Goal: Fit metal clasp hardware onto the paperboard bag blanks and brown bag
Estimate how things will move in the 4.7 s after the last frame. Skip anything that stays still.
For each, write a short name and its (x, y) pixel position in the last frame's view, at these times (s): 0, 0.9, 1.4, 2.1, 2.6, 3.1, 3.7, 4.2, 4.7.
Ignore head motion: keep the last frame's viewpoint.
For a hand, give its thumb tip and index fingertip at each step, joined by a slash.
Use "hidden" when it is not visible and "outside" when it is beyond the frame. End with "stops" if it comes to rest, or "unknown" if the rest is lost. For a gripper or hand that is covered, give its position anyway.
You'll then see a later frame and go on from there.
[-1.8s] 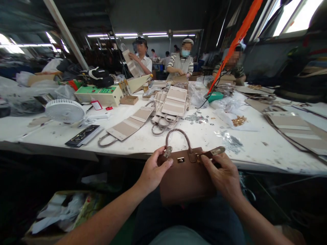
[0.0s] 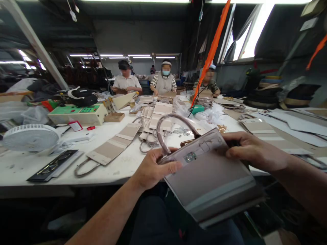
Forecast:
brown bag blank with handles and clasp: (212, 178) (191, 178) (194, 179) (196, 176) (195, 175) (192, 177) (205, 181) (209, 181) (206, 181)
left hand: (181, 164)/(180, 150) (174, 173)/(180, 176) (177, 171)/(180, 172) (178, 172)/(181, 173) (178, 172)/(181, 173) (178, 171)/(180, 175) (181, 176)/(182, 178) (174, 171)/(172, 160) (176, 172)/(177, 161)
right hand: (227, 156)/(206, 146) (183, 160)/(174, 156) unknown

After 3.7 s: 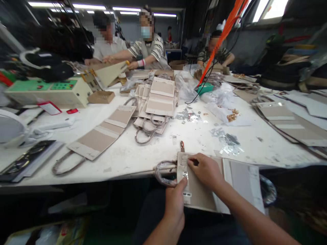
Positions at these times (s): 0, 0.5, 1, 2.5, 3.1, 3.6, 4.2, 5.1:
brown bag blank with handles and clasp: (220, 184) (226, 184) (220, 182) (211, 181) (212, 182) (211, 185) (208, 188) (206, 189)
left hand: (190, 178)/(189, 176) (181, 172)/(179, 157) (182, 169)/(184, 156) (181, 164)/(182, 155) (181, 165)/(179, 153) (181, 158)/(177, 163) stops
right hand: (192, 161)/(190, 161) (191, 156)/(190, 158) (192, 162)/(189, 162) (227, 149)/(224, 149) (229, 151)/(226, 151) (224, 149)/(222, 150) (187, 156)/(185, 158) (185, 158)/(187, 161)

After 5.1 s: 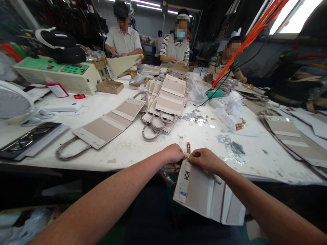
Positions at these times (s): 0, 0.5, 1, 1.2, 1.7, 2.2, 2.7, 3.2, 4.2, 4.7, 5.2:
brown bag blank with handles and clasp: (209, 193) (210, 192) (210, 191) (210, 190) (209, 191) (208, 194) (209, 194) (209, 197) (205, 185) (239, 186) outside
stick-shaped hand tool: (213, 175) (214, 172) (196, 153) (197, 152) (201, 153) (207, 153) (202, 148) (190, 153) hidden hidden hidden
left hand: (188, 157)/(184, 162) (187, 157)/(184, 162) (188, 157)/(184, 162) (187, 159)/(184, 162) (188, 160)/(184, 162) (189, 159)/(184, 157) (188, 159)/(183, 158) (187, 159)/(182, 159) (186, 156)/(181, 159) (250, 159)/(246, 157) unknown
right hand: (191, 159)/(191, 162) (191, 160)/(193, 163) (191, 159)/(191, 160) (191, 159)/(191, 160) (197, 156)/(199, 160) (217, 136)/(216, 148) (205, 134)/(206, 148) (190, 136)/(193, 149) (200, 144)/(201, 154) (313, 203)/(295, 195) outside

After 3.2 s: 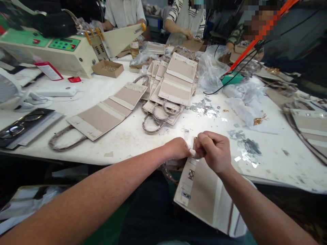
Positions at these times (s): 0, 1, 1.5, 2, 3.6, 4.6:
brown bag blank with handles and clasp: (212, 195) (204, 180) (234, 181) outside outside outside
paperboard bag blank with handles: (178, 79) (178, 79) (178, 79) (178, 79) (192, 63) (197, 226)
stick-shaped hand tool: (199, 155) hidden hidden hidden (245, 149) hidden
left hand: (192, 156)/(187, 156) (191, 152)/(186, 155) (288, 173)/(278, 168) unknown
right hand: (201, 132)/(204, 150) (212, 142)/(212, 154) outside outside (256, 119)/(232, 121) outside/(217, 235)

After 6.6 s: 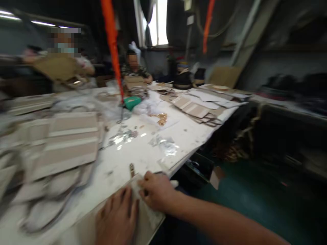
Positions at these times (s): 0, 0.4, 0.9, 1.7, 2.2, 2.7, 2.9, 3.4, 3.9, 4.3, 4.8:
paperboard bag blank with handles: (123, 221) outside outside outside outside outside outside outside outside outside outside
stick-shaped hand tool: (171, 184) (169, 186) (166, 189) hidden hidden hidden hidden hidden (153, 144) (158, 141) hidden
small rectangular metal backing plate: hidden hidden hidden hidden (139, 186) (128, 195) (129, 193) (132, 191) stops
small metal clasp washer: hidden hidden hidden hidden hidden hidden hidden hidden hidden (141, 140) (147, 200)
left hand: (132, 204)/(132, 190) (132, 209)/(129, 192) (132, 207)/(131, 189) (133, 211)/(127, 195) (132, 213)/(127, 195) (132, 214)/(127, 197) (131, 214)/(126, 197) (129, 215)/(125, 209) (132, 214)/(130, 213) (133, 216)/(138, 211) (142, 212)/(142, 207)
right hand: (140, 195)/(138, 188) (139, 196)/(136, 189) (139, 196)/(133, 189) (164, 165)/(163, 165) (142, 183)/(141, 185) (133, 189)/(129, 197) (133, 189)/(130, 194) (140, 156)/(140, 158) (143, 140)/(142, 140) (142, 141)/(142, 140) (148, 201)/(146, 198)

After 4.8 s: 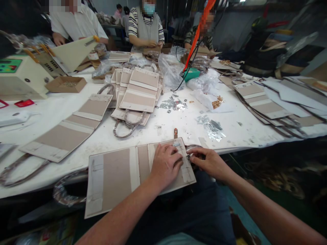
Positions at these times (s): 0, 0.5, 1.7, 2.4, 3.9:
small metal clasp washer: (190, 157) (182, 159) stops
left hand: (181, 162)/(182, 159) (182, 163)/(180, 157) (183, 165)/(181, 156) (181, 164)/(180, 150) (183, 163)/(180, 147)
right hand: (191, 158)/(187, 155) (190, 161)/(182, 159) (182, 159)/(180, 157) (182, 160)/(178, 159) (205, 117)/(201, 128)

